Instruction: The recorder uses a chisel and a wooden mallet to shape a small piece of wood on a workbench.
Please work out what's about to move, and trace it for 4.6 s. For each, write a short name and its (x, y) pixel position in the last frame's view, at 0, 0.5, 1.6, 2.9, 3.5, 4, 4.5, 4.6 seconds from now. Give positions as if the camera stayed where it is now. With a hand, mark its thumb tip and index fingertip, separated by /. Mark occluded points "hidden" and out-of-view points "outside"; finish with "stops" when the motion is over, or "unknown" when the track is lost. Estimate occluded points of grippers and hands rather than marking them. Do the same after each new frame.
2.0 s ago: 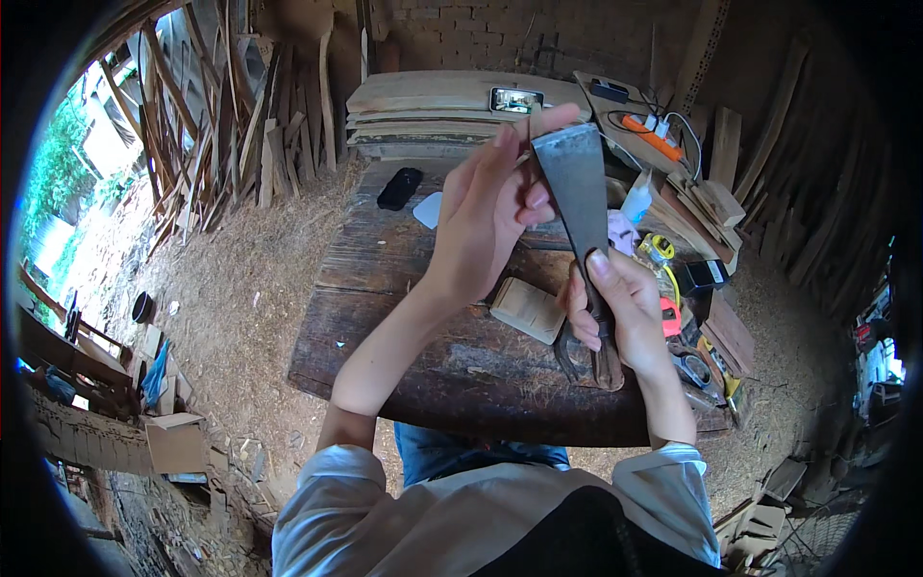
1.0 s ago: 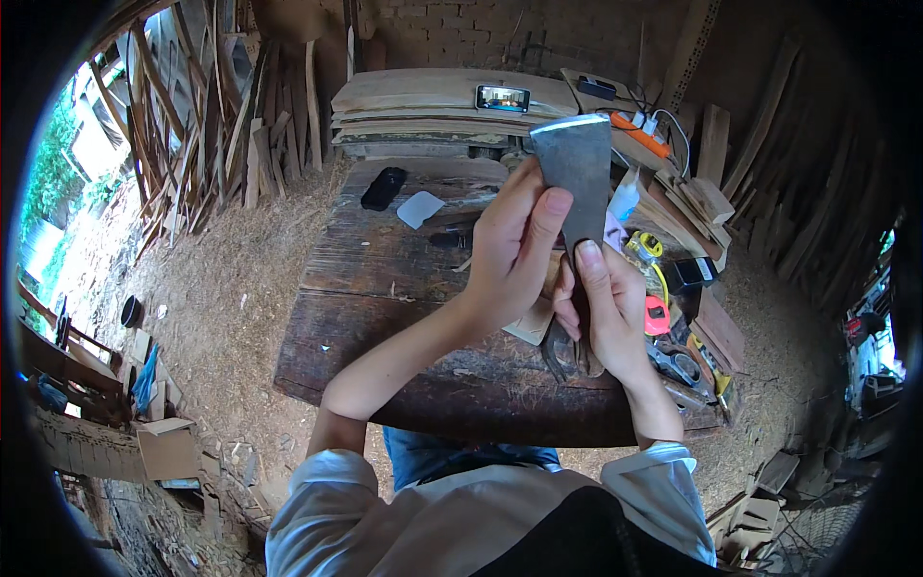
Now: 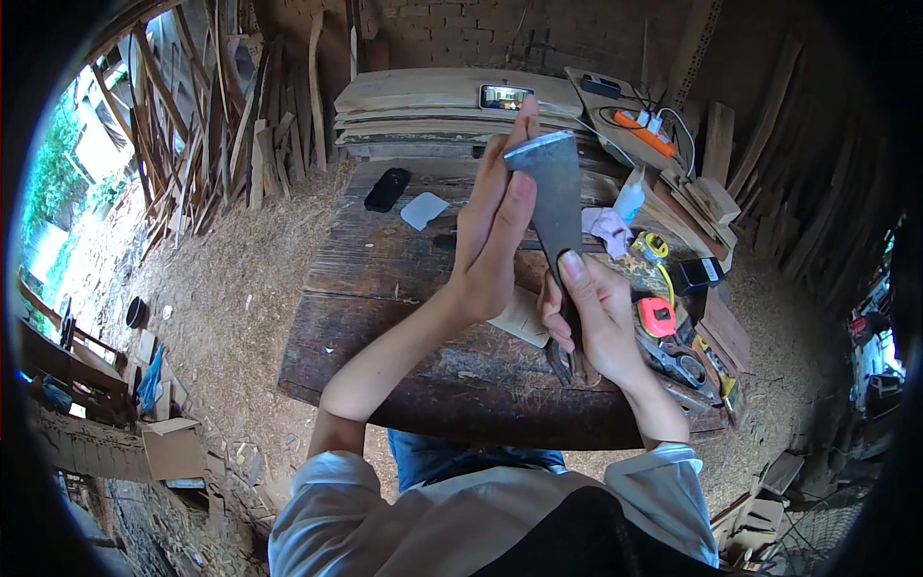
wide-blade chisel with wooden handle: (562, 251) (575, 244) (573, 241) (579, 236) (595, 237) (573, 239) (602, 230) (615, 227)
left hand: (525, 178)/(531, 116) (536, 193)/(539, 137) (539, 188)/(531, 119) (537, 182)/(562, 169) (555, 202)/(563, 156) (532, 180)/(541, 135) (534, 163)/(544, 128) (520, 148)/(538, 114)
right hand: (575, 256)/(557, 304) (582, 256)/(561, 300) (585, 248)/(564, 298) (585, 238)/(567, 286) (607, 234)/(585, 290) (584, 242)/(570, 294) (611, 221)/(589, 272) (626, 217)/(601, 266)

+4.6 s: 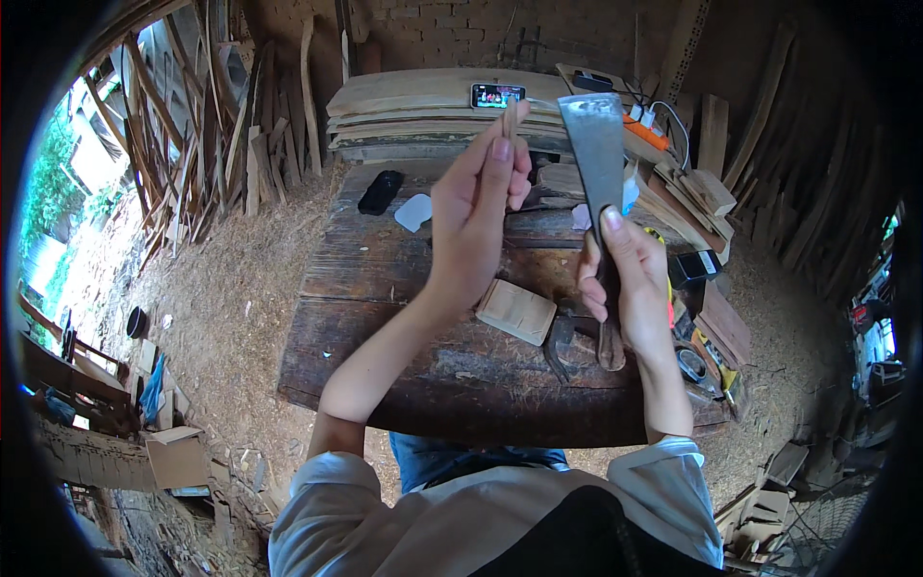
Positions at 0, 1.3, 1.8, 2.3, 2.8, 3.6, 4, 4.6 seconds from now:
wide-blade chisel with wooden handle: (606, 222) (567, 238) (568, 236) (565, 240) (569, 244) (581, 236) (562, 246) (571, 239)
small pointed wooden peg: (509, 133) hidden hidden hidden (519, 116) (515, 119) (513, 120) hidden
left hand: (505, 146)/(523, 111) (518, 174)/(515, 125) (523, 174)/(525, 132) (531, 180)/(546, 132) (530, 193)/(525, 130) (551, 196)/(549, 151) (515, 169)/(509, 101) (537, 179)/(543, 120)
right hand: (616, 212)/(593, 263) (577, 240)/(560, 291) (579, 236)/(561, 288) (582, 243)/(563, 299) (580, 245)/(569, 304) (595, 237)/(575, 292) (576, 250)/(563, 305) (584, 242)/(566, 298)

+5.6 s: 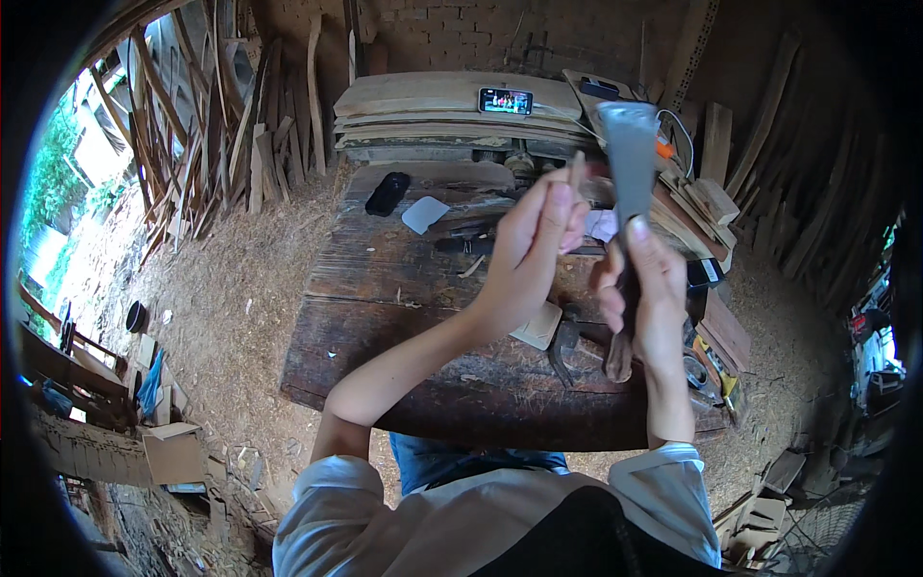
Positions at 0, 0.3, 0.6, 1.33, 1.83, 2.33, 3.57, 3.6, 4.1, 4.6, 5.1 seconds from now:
wide-blade chisel with wooden handle: (632, 231) (668, 224) (653, 233) (598, 255) (596, 254) (596, 256) (577, 256) stops
small pointed wooden peg: (574, 185) (573, 189) (574, 190) hidden hidden hidden hidden hidden (534, 158) hidden hidden
left hand: (562, 190)/(590, 178) (574, 191)/(599, 186) (575, 192)/(597, 183) (549, 175)/(573, 145) (556, 186)/(568, 141) (554, 176)/(572, 140) (544, 186)/(558, 172) (544, 186)/(558, 174) (519, 161)/(557, 149) (555, 181)/(557, 135) (556, 186)/(558, 143)
right hand: (640, 221)/(613, 270) (684, 207)/(650, 245) (673, 208)/(628, 228) (612, 231)/(583, 277) (611, 231)/(582, 280) (609, 233)/(582, 282) (585, 239)/(562, 277) stops

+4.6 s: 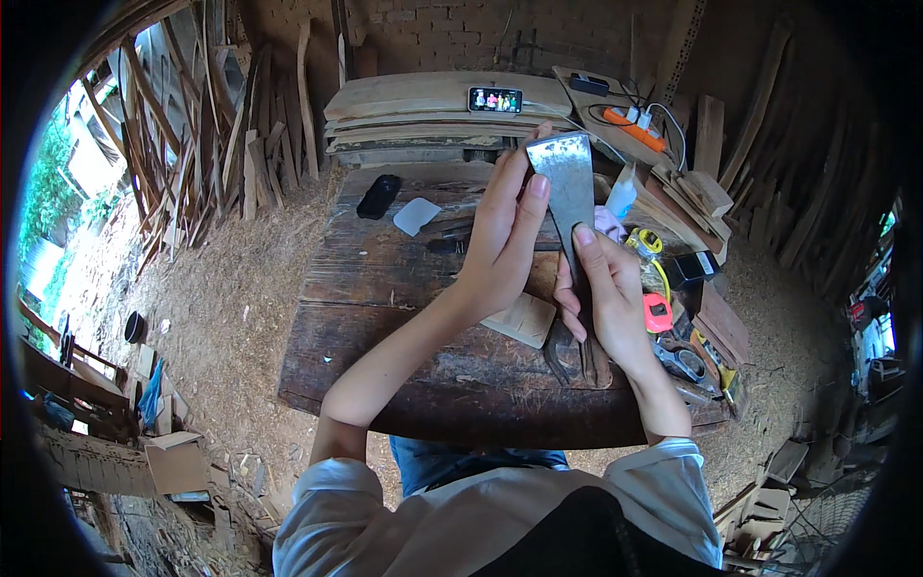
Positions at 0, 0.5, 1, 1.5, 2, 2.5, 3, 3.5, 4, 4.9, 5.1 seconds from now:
wide-blade chisel with wooden handle: (575, 248) (570, 251) (571, 250) (624, 234) (572, 251) (573, 248) (574, 248) (577, 244) (576, 248) (572, 251) (569, 252)
small pointed wooden peg: hidden hidden hidden (531, 170) (519, 158) hidden hidden hidden (534, 142) (533, 134) hidden
left hand: (541, 180)/(543, 133) (542, 185)/(543, 141) (534, 189)/(544, 171) (534, 174)/(552, 159) (522, 165)/(547, 145) (537, 179)/(548, 143) (545, 185)/(549, 156) (549, 194)/(558, 183) (527, 168)/(539, 129) (533, 180)/(533, 130) (536, 183)/(533, 132)
right hand: (587, 231)/(563, 272) (580, 233)/(558, 274) (578, 234)/(557, 273) (638, 201)/(609, 244) (581, 224)/(563, 271) (582, 224)/(564, 274) (583, 224)/(565, 272) (587, 221)/(565, 265) (589, 228)/(571, 280) (583, 233)/(564, 284) (580, 233)/(561, 282)

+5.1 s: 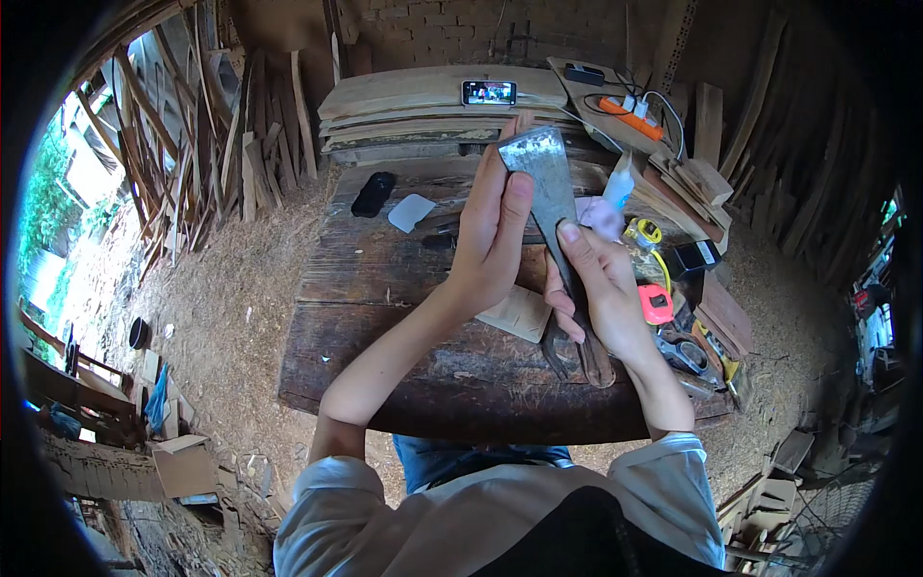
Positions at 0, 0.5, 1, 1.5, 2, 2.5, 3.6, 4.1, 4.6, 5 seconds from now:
wide-blade chisel with wooden handle: (561, 245) (563, 241) (563, 239) (595, 229) (642, 216) (647, 211) (601, 363) (627, 373) (620, 335) (632, 356)
small pointed wooden peg: hidden hidden hidden (511, 158) (503, 163) (427, 143) (476, 318) (495, 335) (528, 364) (536, 363)
left hand: (523, 176)/(520, 124) (523, 173)/(526, 131) (524, 176)/(532, 142) (504, 159)/(528, 137) (486, 134)/(516, 114) (411, 105)/(443, 124) (474, 302)/(497, 287) (501, 353)/(511, 344) (532, 377)/(549, 348) (537, 370)/(550, 349)
right hand: (571, 226)/(554, 277) (574, 225)/(555, 273) (570, 226)/(554, 269) (603, 199)/(577, 243) (662, 180)/(624, 222) (669, 180)/(631, 221) (623, 359)/(569, 347) (605, 391)/(609, 375) (597, 349)/(609, 338) (632, 330)/(626, 330)

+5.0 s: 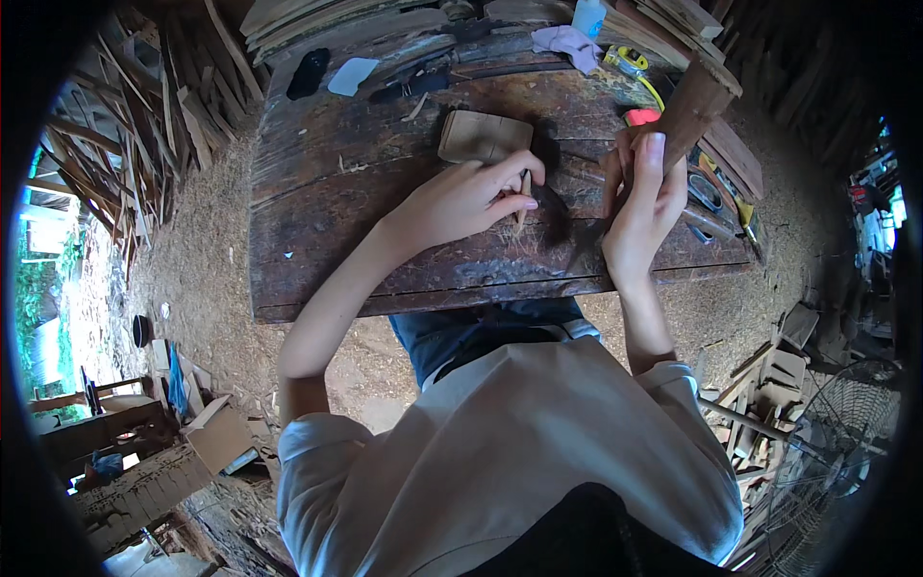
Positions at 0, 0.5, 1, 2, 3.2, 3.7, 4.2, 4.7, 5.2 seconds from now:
wide-blade chisel with wooden handle: (642, 170) (605, 187) (580, 168) (576, 156) (577, 158) (571, 165) (580, 171) (552, 163) (548, 162)
left hand: (526, 207)/(537, 181) (519, 202)/(518, 186) (516, 206)/(517, 195) (513, 207)/(514, 200) stops
right hand: (637, 136)/(628, 140) (587, 146)/(601, 189) (562, 119)/(569, 154) (560, 102)/(576, 148) (534, 110)/(551, 149) (526, 121)/(553, 164) (545, 120)/(567, 164) (521, 126)/(540, 159) (515, 121)/(539, 162)

